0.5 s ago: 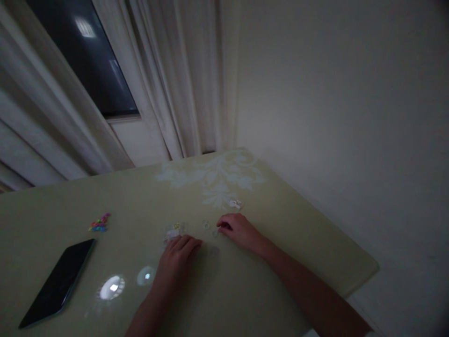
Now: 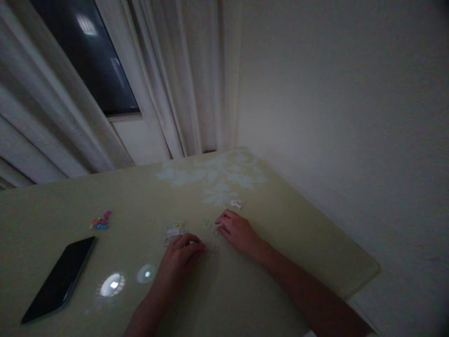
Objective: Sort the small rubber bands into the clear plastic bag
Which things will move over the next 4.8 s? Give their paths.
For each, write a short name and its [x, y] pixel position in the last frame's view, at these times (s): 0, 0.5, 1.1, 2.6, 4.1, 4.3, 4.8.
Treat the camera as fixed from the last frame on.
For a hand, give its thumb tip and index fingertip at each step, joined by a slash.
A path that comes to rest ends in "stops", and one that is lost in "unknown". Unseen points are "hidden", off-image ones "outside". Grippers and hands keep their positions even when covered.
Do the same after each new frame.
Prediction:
bunch of light blue rubber bands: hidden hidden [198, 245] [194, 242] [186, 238] [186, 239] [193, 242]
left hand: [201, 246]/[206, 248] [195, 240]/[197, 241] [200, 244]/[202, 235] [196, 242]/[199, 235] [189, 236]/[186, 237] [188, 235]/[185, 238] [193, 240]/[197, 236]
right hand: [219, 227]/[215, 225] [215, 231]/[216, 233] [200, 239]/[203, 241] [198, 239]/[199, 241] [200, 248]/[199, 245] [199, 243]/[198, 242] [199, 236]/[200, 239]

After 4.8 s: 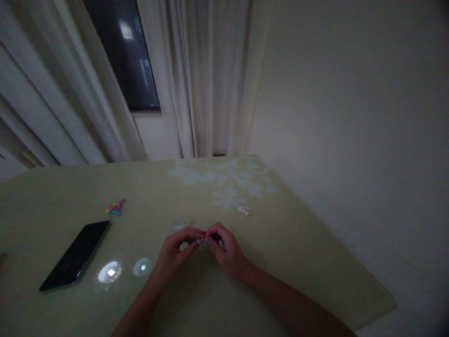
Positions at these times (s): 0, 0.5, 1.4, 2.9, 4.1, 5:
bunch of light blue rubber bands: [200, 242] [192, 235] [195, 237] [197, 237] [206, 243] [197, 239]
left hand: [200, 240]/[204, 236] [195, 232]/[191, 234] [197, 234]/[197, 235] [199, 236]/[201, 232] [207, 242]/[206, 243] [199, 237]/[200, 237]
right hand: [206, 237]/[206, 240] [200, 253]/[200, 250] [216, 231]/[216, 230] [217, 235]/[217, 233] [211, 238]/[211, 242] [210, 241]/[210, 243]

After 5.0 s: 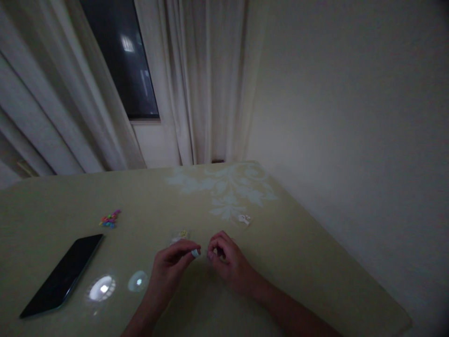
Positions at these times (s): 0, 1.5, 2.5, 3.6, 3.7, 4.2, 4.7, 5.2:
bunch of light blue rubber bands: [195, 253] [207, 262] [210, 256] [182, 243] [181, 246] [181, 246] [181, 246] hidden
left hand: [197, 250]/[199, 249] [208, 260]/[211, 254] [211, 258]/[213, 252] [174, 234]/[177, 228] [174, 234]/[177, 228] [176, 235]/[175, 228] [177, 237]/[177, 229] [200, 257]/[207, 254]
right hand: [209, 254]/[208, 256] [213, 265]/[216, 265] [213, 259]/[213, 259] [181, 248]/[186, 248] [182, 244]/[184, 245] [218, 240]/[215, 233] [188, 242]/[188, 240] [223, 251]/[222, 250]

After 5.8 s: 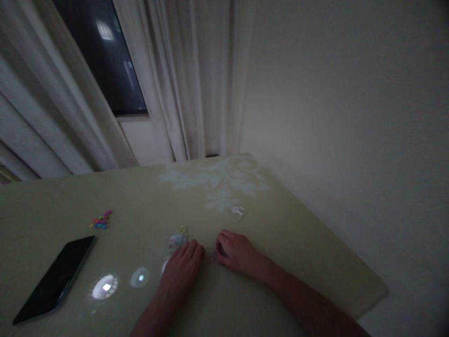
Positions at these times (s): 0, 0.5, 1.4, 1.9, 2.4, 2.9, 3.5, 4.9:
bunch of pink rubber bands: [210, 256] [208, 249] [199, 248] [200, 249] [204, 252] [206, 255] [203, 252] [206, 257]
left hand: [195, 255]/[201, 258] [204, 249]/[206, 244] [199, 246]/[199, 243] [203, 248]/[200, 250] [204, 251]/[202, 253] [207, 255]/[209, 253] [204, 250]/[204, 251] [207, 255]/[210, 253]
right hand: [218, 254]/[219, 252] [212, 249]/[214, 249] [208, 268]/[206, 264] [208, 264]/[208, 260] [211, 243]/[216, 250] [210, 249]/[213, 254] [210, 248]/[213, 249] [211, 252]/[213, 256]

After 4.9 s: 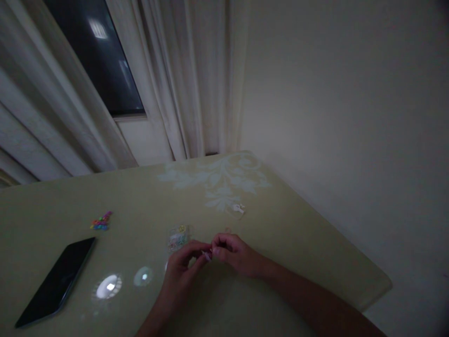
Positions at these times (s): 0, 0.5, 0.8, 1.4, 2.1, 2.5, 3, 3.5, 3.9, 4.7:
small clear plastic box: [179, 237] [179, 237] [179, 237] [179, 237] [179, 237] [179, 237] [176, 240] [201, 248] [204, 250] [203, 255]
clear lid with white label: [239, 208] [239, 208] [239, 208] [239, 208] [239, 208] [239, 208] [239, 209] [214, 243] [214, 245] [212, 250]
bunch of pink rubber bands: [208, 256] [206, 253] [205, 252] [208, 256] [193, 244] [172, 235] hidden hidden hidden hidden
left hand: [208, 253]/[211, 251] [207, 252]/[208, 254] [207, 249]/[205, 251] [207, 254]/[210, 254] [194, 243]/[194, 240] [172, 242]/[177, 231] [175, 232]/[175, 220] [207, 257]/[201, 226] [208, 261]/[210, 236] [204, 265]/[206, 237]
right hand: [213, 250]/[214, 254] [212, 247]/[213, 250] [229, 227]/[229, 226] [221, 247]/[221, 247] [211, 249]/[213, 249] [209, 256]/[211, 257] [236, 214]/[238, 200] [210, 258]/[212, 234] [211, 252]/[209, 239] [214, 269]/[209, 239]

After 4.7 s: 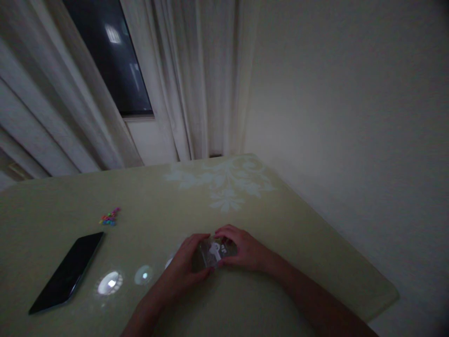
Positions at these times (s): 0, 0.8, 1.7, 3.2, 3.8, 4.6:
small clear plastic box: [209, 254] [213, 253] [214, 253] [212, 236] [245, 204] [248, 203]
clear lid with white label: [217, 250] [215, 243] [215, 242] [214, 232] [247, 200] [248, 199]
left hand: [208, 265]/[209, 237] [205, 264]/[207, 241] [204, 267]/[212, 241] [205, 250]/[217, 239] [218, 265]/[226, 244] [232, 293]/[234, 273]
right hand: [218, 270]/[213, 239] [224, 249]/[212, 243] [219, 267]/[210, 248] [219, 254]/[209, 242] [235, 216]/[232, 201] [207, 290]/[191, 260]

